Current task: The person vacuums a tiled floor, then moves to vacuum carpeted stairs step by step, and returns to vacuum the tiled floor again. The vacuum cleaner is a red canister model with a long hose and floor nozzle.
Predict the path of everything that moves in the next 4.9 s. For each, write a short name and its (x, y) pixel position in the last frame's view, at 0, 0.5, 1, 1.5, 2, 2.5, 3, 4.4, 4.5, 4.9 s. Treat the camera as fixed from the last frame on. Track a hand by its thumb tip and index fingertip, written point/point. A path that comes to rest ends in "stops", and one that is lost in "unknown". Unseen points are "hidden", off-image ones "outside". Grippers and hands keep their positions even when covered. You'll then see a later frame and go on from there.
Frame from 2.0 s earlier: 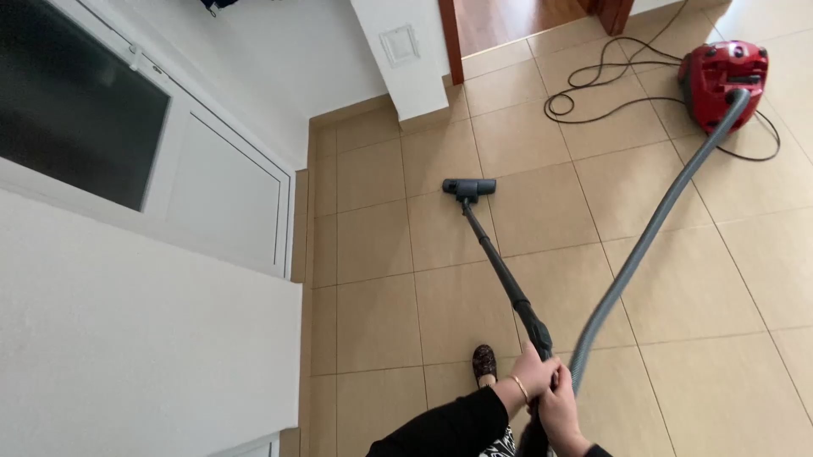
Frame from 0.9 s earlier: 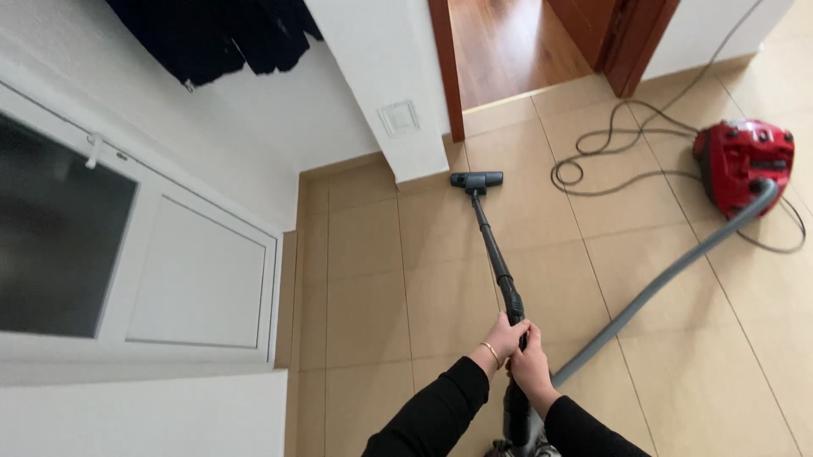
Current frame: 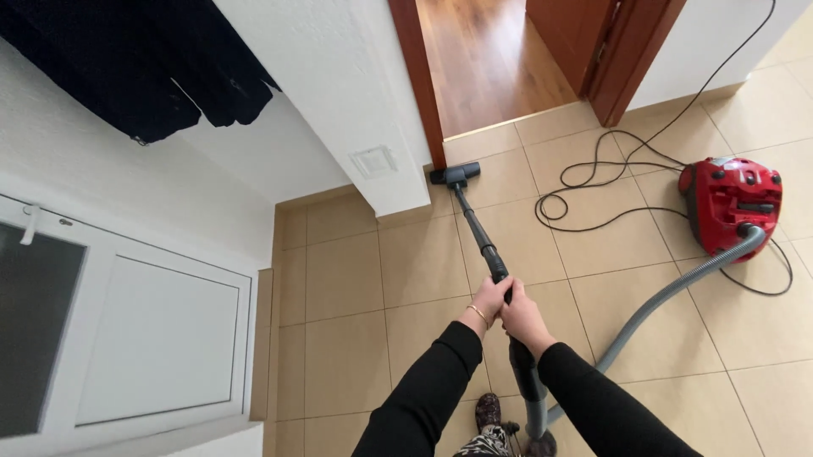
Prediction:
black vacuum wand with floor nozzle: (483, 241) (518, 321) outside outside outside outside outside (680, 282) (672, 268) (629, 211)
left hand: (517, 283)/(508, 291) (566, 368)/(553, 372) outside outside outside outside outside (758, 342)/(721, 339) (751, 324)/(711, 321) (687, 252)/(674, 260)
right hand: (498, 295)/(507, 286) (550, 414)/(557, 375) outside outside outside outside outside (762, 379)/(753, 359) (755, 362)/(748, 345) (698, 282)/(690, 271)

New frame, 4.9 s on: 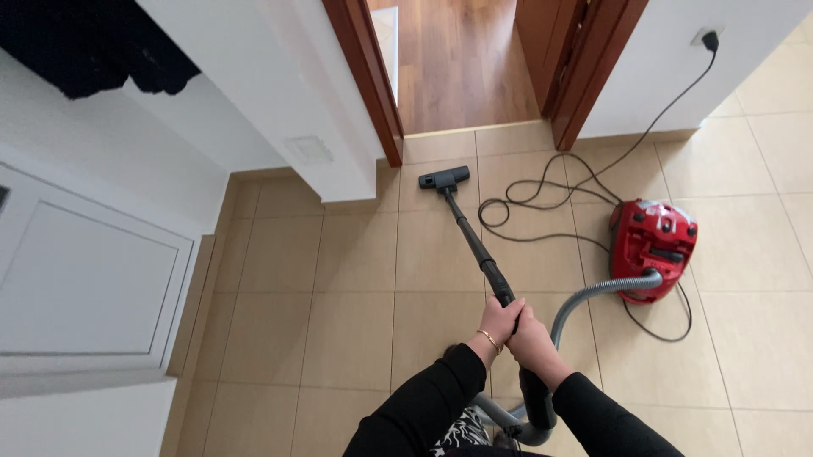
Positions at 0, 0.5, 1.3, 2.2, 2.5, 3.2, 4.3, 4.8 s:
black vacuum wand with floor nozzle: (480, 251) (452, 190) (426, 168) (479, 321) (476, 301) (480, 195) (624, 289) (595, 231)
left hand: (521, 300)/(511, 305) (487, 230)/(475, 239) (454, 214)/(443, 225) (536, 413)/(517, 409) (526, 385)/(510, 379) (518, 238)/(498, 239) (741, 382)/(702, 375) (666, 299)/(639, 297)
right hand: (513, 331)/(514, 319) (466, 262)/(479, 250) (439, 243)/(448, 228) (519, 453)/(529, 430) (511, 419)/(519, 403) (497, 254)/(509, 251) (727, 418)/(722, 393) (660, 323)/(656, 315)

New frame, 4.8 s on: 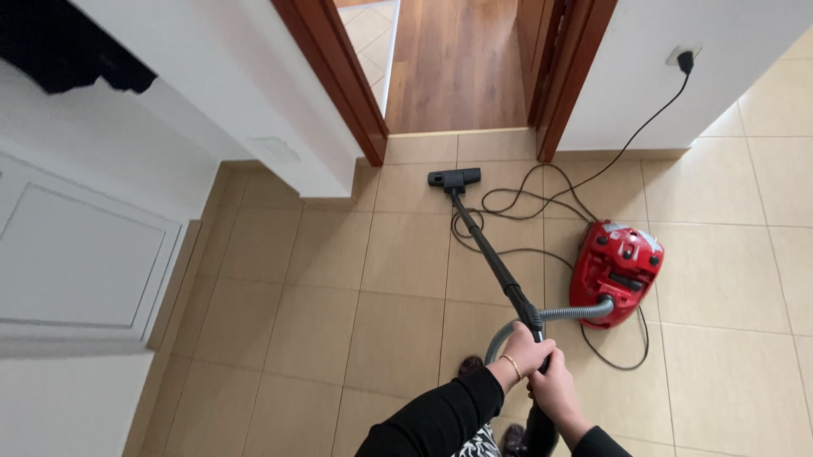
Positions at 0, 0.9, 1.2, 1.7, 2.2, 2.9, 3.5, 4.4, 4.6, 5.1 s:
black vacuum wand with floor nozzle: (497, 265) (476, 156) (500, 161) (569, 211) (558, 190) (471, 159) (537, 211) (556, 253) (502, 241) (464, 236)
left hand: (550, 343)/(531, 336) (506, 202)/(493, 206) (543, 210)/(528, 216) (665, 252)/(645, 262) (626, 214)/(630, 223) (522, 181)/(514, 197) (611, 238)/(609, 245) (630, 264)/(624, 273) (562, 247)/(552, 261) (514, 245)/(508, 254)
right hand: (534, 368)/(538, 357) (486, 220)/(501, 213) (532, 232)/(539, 219) (681, 316)/(659, 280) (644, 263)/(633, 241) (527, 223)/(519, 197) (648, 278)/(619, 250) (684, 310)/(651, 277) (608, 285)/(582, 260) (548, 278)/(529, 254)

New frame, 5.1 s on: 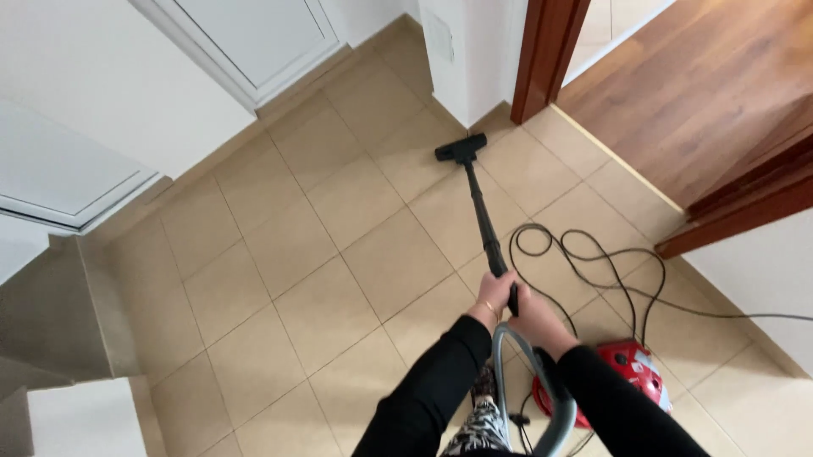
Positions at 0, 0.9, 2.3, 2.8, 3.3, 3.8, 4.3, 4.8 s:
black vacuum wand with floor nozzle: (486, 230) (578, 431) (429, 259) (469, 366) outside (466, 412) (377, 318) (367, 317)
left hand: (518, 274)/(509, 277) outside (466, 296)/(455, 296) (522, 430)/(518, 429) outside (531, 449)/(529, 452) (433, 337)/(429, 344) (417, 341)/(412, 346)
right hand: (505, 319)/(515, 290) outside (444, 343)/(459, 312) outside/(526, 449) outside outside (426, 409)/(430, 371) (411, 400)/(414, 367)

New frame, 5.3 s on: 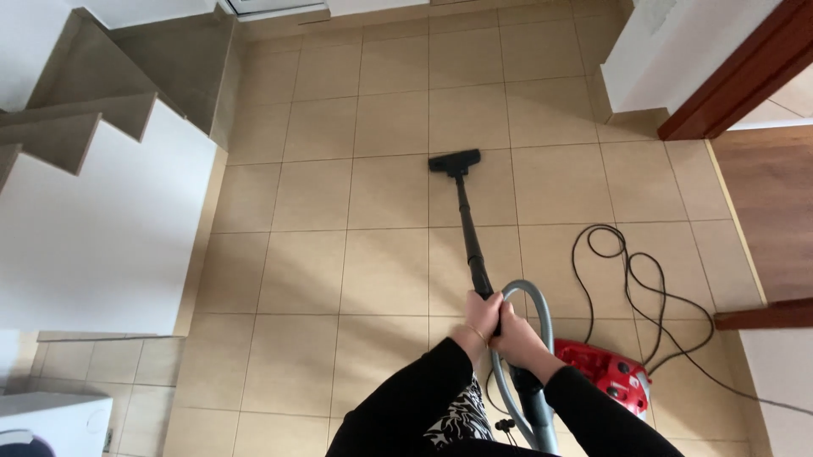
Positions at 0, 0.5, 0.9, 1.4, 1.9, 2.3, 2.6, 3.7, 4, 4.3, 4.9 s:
black vacuum wand with floor nozzle: (471, 241) (470, 354) (464, 343) (417, 235) (384, 161) (386, 109) (376, 67) (292, 4) outside outside outside
left hand: (505, 295)/(491, 298) (519, 425)/(518, 441) (514, 402)/(499, 403) (459, 280)/(451, 293) (418, 195)/(422, 213) (422, 137)/(426, 154) (415, 90)/(420, 108) (325, 18)/(334, 35) (316, 17)/(325, 32) outside/(309, 11) outside
right hand: (483, 344)/(498, 315) outside/(520, 440) outside/(514, 421) (448, 329)/(459, 294) (418, 231)/(422, 211) (425, 160)/(425, 149) (419, 105)/(417, 99) (325, 24)/(326, 20) (315, 19)/(317, 16) outside outside

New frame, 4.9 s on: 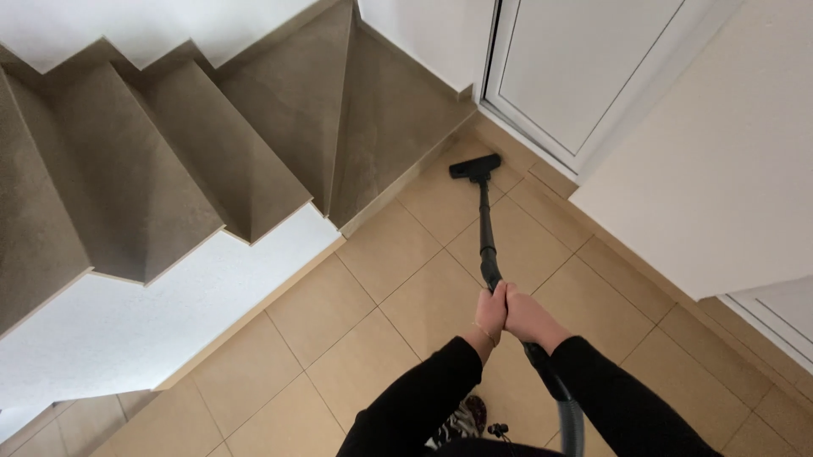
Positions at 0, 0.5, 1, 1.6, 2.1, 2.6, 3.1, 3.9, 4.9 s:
black vacuum wand with floor nozzle: (486, 237) (493, 223) (519, 226) (488, 203) (441, 130) (425, 74) (428, 29) (431, 12) (474, 107)
left hand: (505, 279)/(504, 296) (528, 262)/(514, 267) (568, 292)/(549, 290) (538, 244)/(521, 247) (486, 177)/(471, 182) (468, 115)/(455, 121) (476, 60)/(477, 62) (479, 44)/(485, 45) (508, 137)/(510, 143)
right hand: (498, 321)/(504, 302) (511, 304)/(517, 287) (555, 347)/(561, 302) (531, 287)/(528, 262) (481, 216)/(485, 196) (468, 146)/(468, 129) (486, 86)/(476, 78) (505, 67)/(491, 63) (551, 181)/(536, 165)

